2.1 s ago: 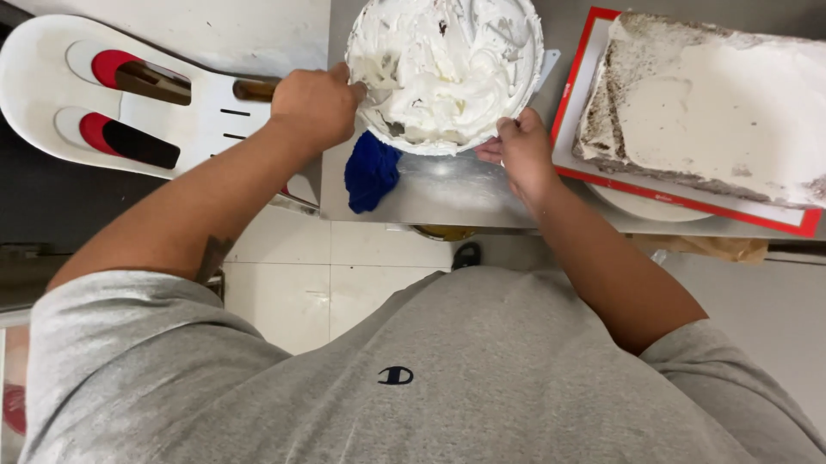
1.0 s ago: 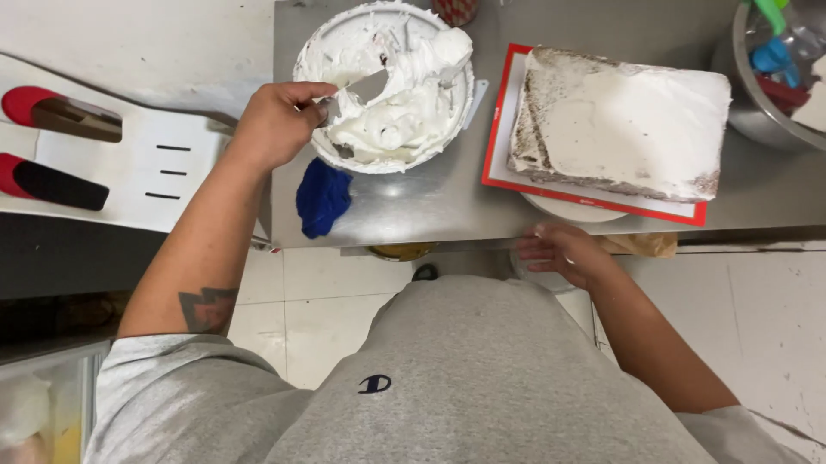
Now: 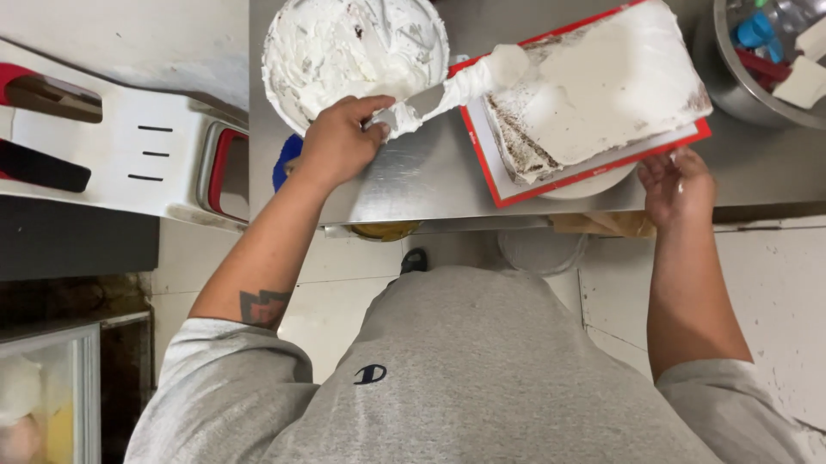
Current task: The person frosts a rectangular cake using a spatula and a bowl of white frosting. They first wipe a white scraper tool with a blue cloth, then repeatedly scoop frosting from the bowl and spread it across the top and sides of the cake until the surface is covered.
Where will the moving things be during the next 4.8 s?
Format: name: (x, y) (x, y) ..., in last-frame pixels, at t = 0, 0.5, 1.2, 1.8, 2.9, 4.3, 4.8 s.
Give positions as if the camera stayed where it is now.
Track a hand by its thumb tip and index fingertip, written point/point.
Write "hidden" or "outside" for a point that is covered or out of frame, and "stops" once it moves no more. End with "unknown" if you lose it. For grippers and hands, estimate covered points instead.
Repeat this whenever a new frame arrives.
wooden-handled metal icing spatula: (398, 119) (421, 132) (411, 148) (438, 167) (433, 164) (449, 187) (452, 202)
left hand: (386, 130)/(391, 104) (402, 141)/(410, 122) (391, 158)/(399, 138) (419, 202)/(437, 177) (422, 202)/(439, 177) (418, 223)/(441, 195) (425, 232)/(443, 206)
right hand: (672, 157)/(674, 153) (668, 136)/(667, 137) (671, 143)/(660, 141) (579, 205)/(567, 201) (548, 210)/(533, 202) (581, 210)/(569, 208) (571, 213)/(561, 211)

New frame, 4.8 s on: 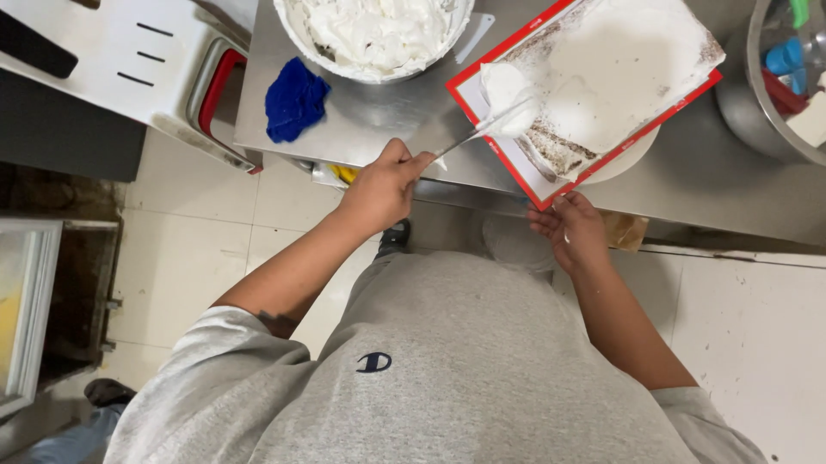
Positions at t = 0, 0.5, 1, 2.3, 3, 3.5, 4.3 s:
wooden-handled metal icing spatula: (441, 153) (423, 141) (463, 98) (475, 118) (483, 161) (655, 136) (746, 87)
rectangular cake on red-edged board: (601, 84) (594, 82) (608, 87) (627, 84) (625, 101) (640, 105) (612, 114)
left hand: (408, 179)/(431, 155) (408, 168)/(418, 133) (450, 115)/(451, 115) (463, 114)/(465, 127) (462, 160)/(493, 149) (600, 133)/(650, 132) (685, 66)/(743, 79)
right hand: (558, 197)/(550, 194) (540, 194)/(534, 191) (529, 185)/(521, 183) (704, 155)/(708, 148) (622, 200)/(621, 187) (662, 201)/(671, 185) (578, 198)/(575, 183)

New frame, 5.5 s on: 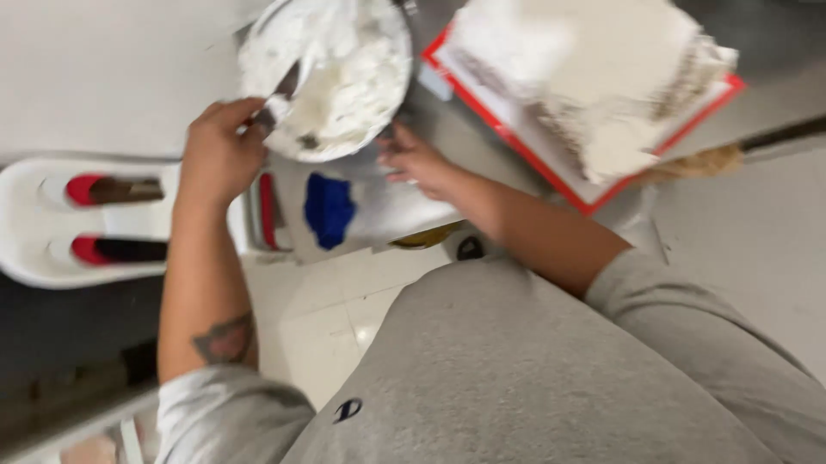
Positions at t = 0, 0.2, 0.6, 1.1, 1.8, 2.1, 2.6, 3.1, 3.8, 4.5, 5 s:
wooden-handled metal icing spatula: (268, 113) (272, 108) (317, 109) (280, 104) (723, 9) (755, 49) outside outside outside outside outside
rectangular cake on red-edged board: (587, 75) (587, 75) (587, 75) (587, 75) (597, 67) (604, 71) (636, 88) (656, 98) (660, 106) (636, 73) (622, 53)
left hand: (258, 128)/(263, 99) (254, 125)/(264, 100) (291, 131)/(310, 113) (257, 126)/(274, 102) outside (714, 57)/(728, 57) outside outside outside outside outside
right hand: (384, 158)/(390, 119) (384, 149)/(389, 110) (383, 148)/(389, 105) (425, 161)/(418, 137) (608, 187)/(593, 181) (603, 182)/(590, 172) (606, 181)/(595, 172) (617, 181)/(605, 176) stops

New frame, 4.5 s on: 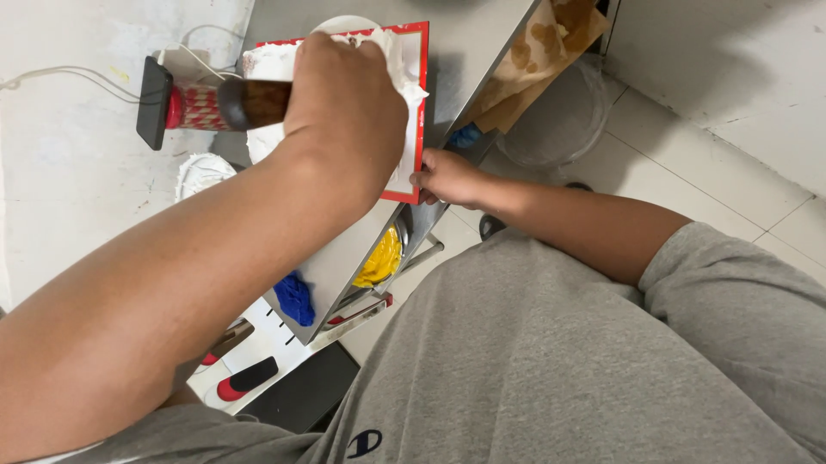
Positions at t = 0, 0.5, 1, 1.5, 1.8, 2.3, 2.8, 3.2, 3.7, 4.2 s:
wooden-handled metal icing spatula: (274, 102) (316, 80) (268, 113) (177, 52) (266, 25) (310, 19) (255, 38) (304, 52) (186, 41) (312, 24)
rectangular cake on red-edged board: (338, 113) (307, 118) (318, 111) (388, 129) (272, 76) (282, 78) (265, 75) (289, 100) (387, 131) (287, 83)
left hand: (343, 141)/(349, 110) (383, 152)/(380, 93) (344, 175)/(351, 153) (308, 104)/(319, 87) (368, 98)/(382, 77) (375, 104)/(390, 82) (350, 111)/(366, 76) (362, 125)/(374, 92) (338, 70)/(340, 58) (391, 108)/(388, 71)

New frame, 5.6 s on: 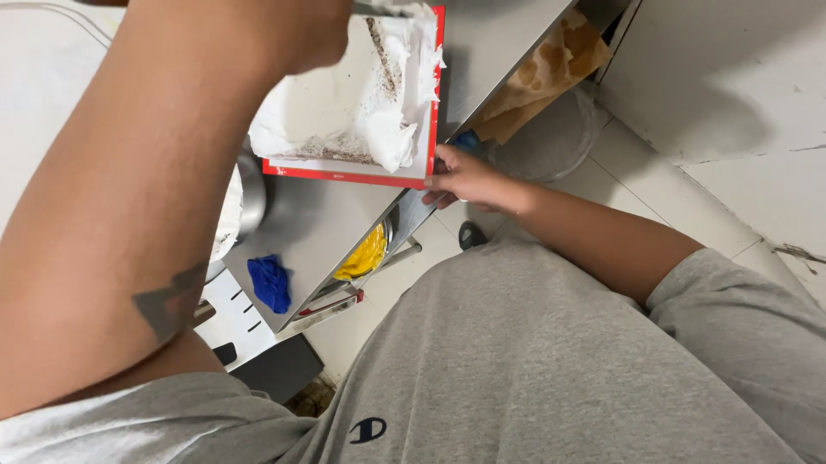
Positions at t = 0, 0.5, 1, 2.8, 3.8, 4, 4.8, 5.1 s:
wooden-handled metal icing spatula: hidden outside (349, 33) hidden outside (287, 40) (277, 110) (270, 136)
rectangular cake on red-edged board: (342, 93) (380, 126) (304, 78) (334, 97) (341, 104) (334, 104) (350, 94) (340, 102)
right hand: (427, 179)/(419, 157) (429, 182)/(418, 163) (428, 180)/(417, 165) (464, 56)/(458, 54) (449, 124)/(443, 130) (451, 116)/(443, 122) (458, 80)/(455, 90) (464, 63)/(456, 53)

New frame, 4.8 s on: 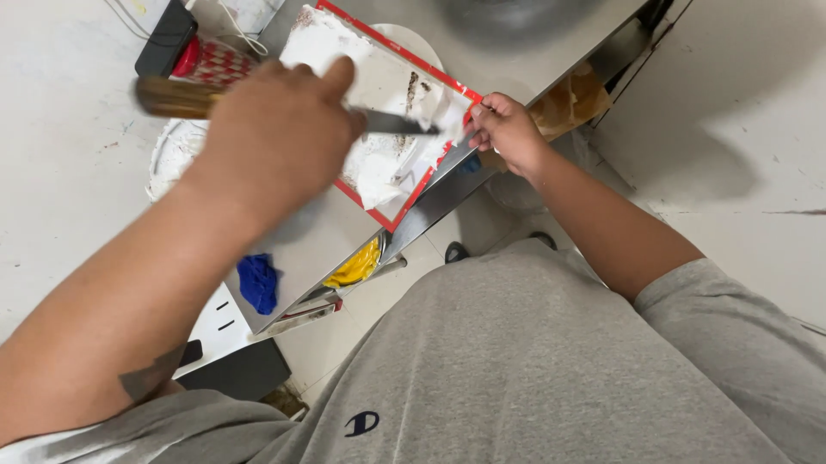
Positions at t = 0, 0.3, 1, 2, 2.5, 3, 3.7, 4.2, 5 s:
wooden-handled metal icing spatula: (316, 113) (297, 136) (329, 78) (272, 55) (310, 83) (312, 110) (395, 15) hidden hidden
rectangular cake on red-edged board: (370, 106) (359, 112) (370, 114) (358, 112) (354, 116) (359, 113) (362, 104) (367, 102) (377, 114)
left hand: (334, 133)/(350, 133) (260, 162)/(286, 135) (299, 96)/(323, 80) (243, 66)/(252, 48) (289, 96)/(298, 80) (292, 123)/(299, 103) (365, 16)/(360, 22) unknown
right hand: (475, 107)/(471, 116) (482, 93)/(476, 82) (486, 133)/(471, 121) (484, 111)/(472, 122) (451, 194)/(443, 196) (456, 188)/(444, 188) (449, 193)/(439, 196) (445, 199)/(438, 201) (448, 192)/(443, 196)

